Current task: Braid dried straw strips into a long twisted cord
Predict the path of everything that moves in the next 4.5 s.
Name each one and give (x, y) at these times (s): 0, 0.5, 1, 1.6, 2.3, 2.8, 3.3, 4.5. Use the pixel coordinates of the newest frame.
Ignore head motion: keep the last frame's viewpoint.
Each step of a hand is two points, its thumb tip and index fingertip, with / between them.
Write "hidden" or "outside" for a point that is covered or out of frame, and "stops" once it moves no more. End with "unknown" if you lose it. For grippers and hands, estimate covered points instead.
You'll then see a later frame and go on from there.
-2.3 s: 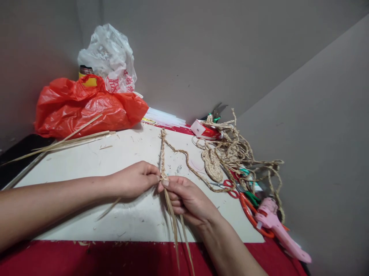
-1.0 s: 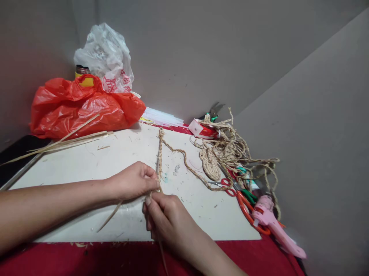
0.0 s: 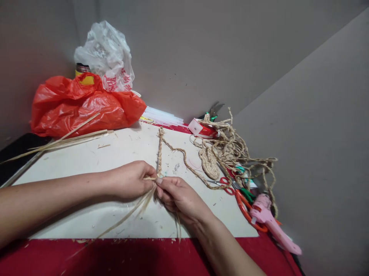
braided straw cord: (159, 159) (157, 159) (159, 157) (157, 160) (154, 162) (152, 141) (152, 167) (157, 160)
thin dried straw strip: (70, 133) (70, 133) (70, 133) (70, 133) (70, 133) (70, 133) (104, 132) (160, 209)
left hand: (156, 184)/(155, 192) (149, 204)/(150, 205) (158, 175)/(158, 182) (158, 183)/(155, 197) (154, 183)/(149, 190) (151, 189)/(160, 188) (151, 189)/(156, 188) (160, 180)/(145, 187)
right hand: (157, 177)/(162, 195) (156, 180)/(169, 199) (159, 180)/(157, 190) (156, 184)/(157, 198) (182, 174)/(180, 178) (84, 133)/(80, 122) (88, 104)/(97, 105) (170, 198)/(177, 210)

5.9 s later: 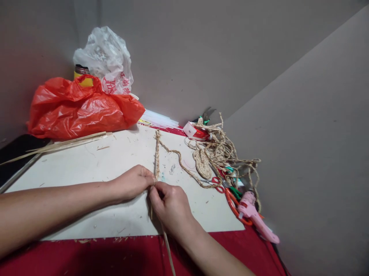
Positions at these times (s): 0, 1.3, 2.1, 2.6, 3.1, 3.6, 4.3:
left hand: (156, 184)/(152, 192) (159, 183)/(157, 182) (161, 179)/(157, 184) (157, 194)/(160, 191) (155, 187)/(159, 181) (157, 192)/(157, 189) (156, 185)/(153, 193)
right hand: (153, 188)/(153, 200) (156, 180)/(156, 198) (156, 183)/(162, 201) (155, 183)/(162, 202) (156, 184)/(161, 198) (157, 184)/(156, 199) (157, 185)/(160, 198)

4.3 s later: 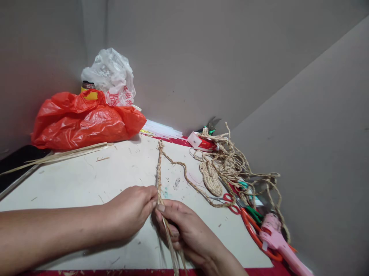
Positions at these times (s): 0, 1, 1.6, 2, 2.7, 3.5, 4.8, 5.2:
left hand: (157, 202)/(153, 212) (157, 206)/(154, 212) (161, 208)/(158, 215) (165, 205)/(156, 212) (164, 205)/(156, 212) (162, 220)/(158, 231) (159, 211)/(154, 222) (155, 211)/(150, 218)
right hand: (158, 203)/(161, 219) (157, 210)/(158, 225) (147, 216)/(143, 232) (137, 247)/(145, 267) (160, 201)/(158, 222) (158, 202)/(168, 226) (157, 212)/(159, 229) (160, 213)/(161, 228)

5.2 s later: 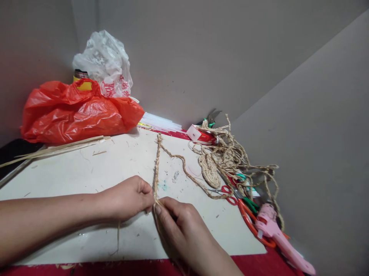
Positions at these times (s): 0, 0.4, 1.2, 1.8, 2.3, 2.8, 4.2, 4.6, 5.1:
left hand: (154, 204)/(148, 211) (155, 204)/(148, 212) (164, 205)/(153, 211) (158, 205)/(151, 215) (145, 237)/(149, 234) (156, 201)/(154, 203) (151, 207)/(144, 212) (159, 208)/(144, 212) (161, 205)/(146, 209)
right hand: (159, 206)/(160, 221) (154, 213)/(158, 231) (172, 196)/(172, 213) (157, 197)/(165, 222) (158, 196)/(167, 223) (160, 200)/(157, 211) (156, 207)/(163, 226) (142, 215)/(138, 233) (167, 247)/(163, 259)

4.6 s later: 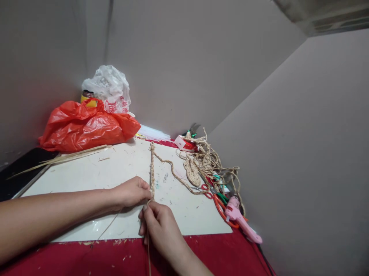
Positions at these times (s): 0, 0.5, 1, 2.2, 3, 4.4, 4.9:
braided straw cord: (152, 173) (152, 171) (152, 170) (153, 174) (153, 173) hidden (144, 153)
wide dried straw strip: (63, 156) (63, 156) (63, 156) (63, 156) (63, 156) (63, 156) (93, 171)
flat dried straw strip: (77, 156) (77, 156) (77, 156) (77, 156) (77, 156) (77, 156) (96, 172)
left hand: (157, 197)/(146, 200) (158, 194)/(148, 198) (156, 195)/(149, 199) (151, 198)/(155, 194) (155, 199)/(152, 203) unknown
right hand: (144, 203)/(141, 218) (163, 216)/(160, 228) (154, 191)/(159, 210) (151, 200)/(152, 209) (152, 202)/(147, 212) (93, 148)/(94, 150) (95, 143)/(101, 145)

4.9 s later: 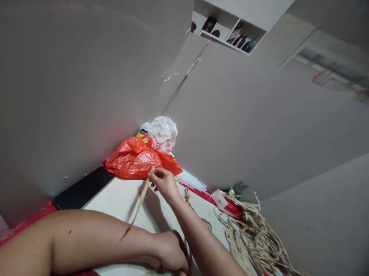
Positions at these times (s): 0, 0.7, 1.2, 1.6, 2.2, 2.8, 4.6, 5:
braided straw cord: (187, 201) (188, 244) (189, 223) (192, 221) (191, 219) (191, 227) (191, 225) (190, 229)
wide dried straw strip: (140, 201) (145, 171) (206, 189) outside outside outside outside outside
flat dried straw strip: (138, 201) (135, 176) (134, 182) stops
left hand: (183, 275)/(186, 275) outside/(184, 269) (187, 271)/(187, 270) (190, 258)/(193, 259) (193, 246)/(189, 246) (193, 248)/(192, 254) (194, 248)/(193, 254) (193, 249)/(189, 255)
right hand: (148, 174)/(151, 178) (154, 161)/(154, 166) (211, 184)/(210, 182) outside outside outside outside outside

